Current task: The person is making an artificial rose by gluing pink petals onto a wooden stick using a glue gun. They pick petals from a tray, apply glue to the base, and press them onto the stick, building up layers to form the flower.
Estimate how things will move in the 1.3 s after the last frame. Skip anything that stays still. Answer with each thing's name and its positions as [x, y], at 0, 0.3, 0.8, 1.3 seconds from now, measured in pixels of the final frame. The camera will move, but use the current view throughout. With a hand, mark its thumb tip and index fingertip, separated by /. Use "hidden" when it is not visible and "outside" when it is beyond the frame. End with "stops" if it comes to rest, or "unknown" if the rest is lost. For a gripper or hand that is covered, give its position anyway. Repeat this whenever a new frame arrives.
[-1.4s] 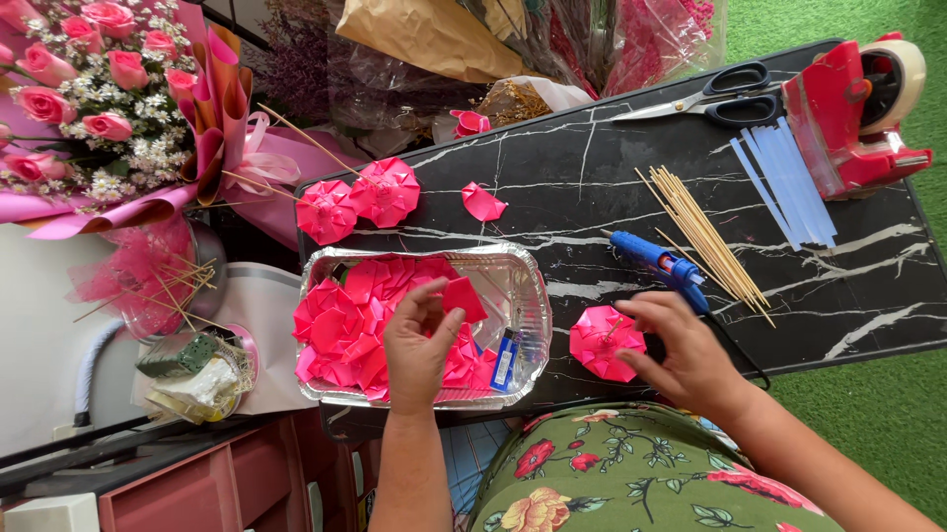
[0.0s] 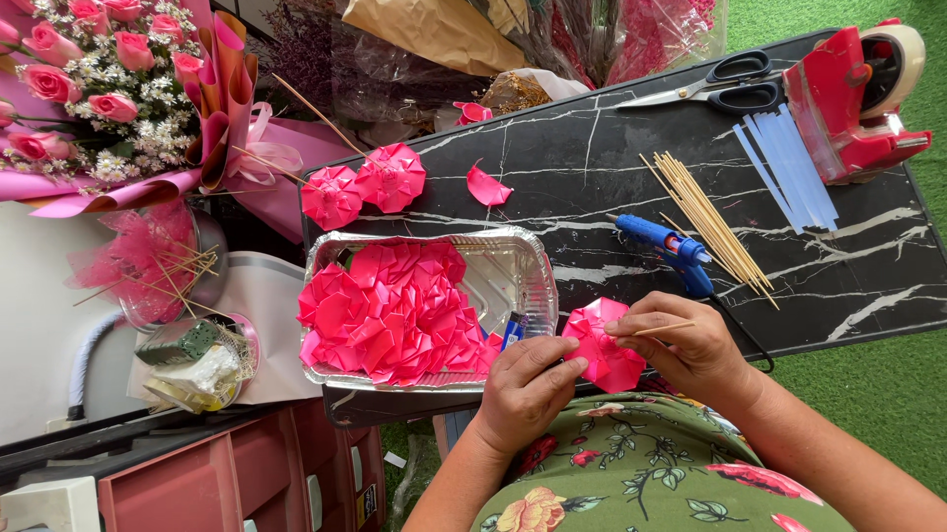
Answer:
left hand: [574, 371]/[583, 363] [575, 369]/[584, 362] [596, 364]/[576, 333] [567, 325]/[569, 334]
right hand: [626, 339]/[611, 327] [626, 339]/[609, 329] [625, 346]/[606, 336] [609, 356]/[603, 357]

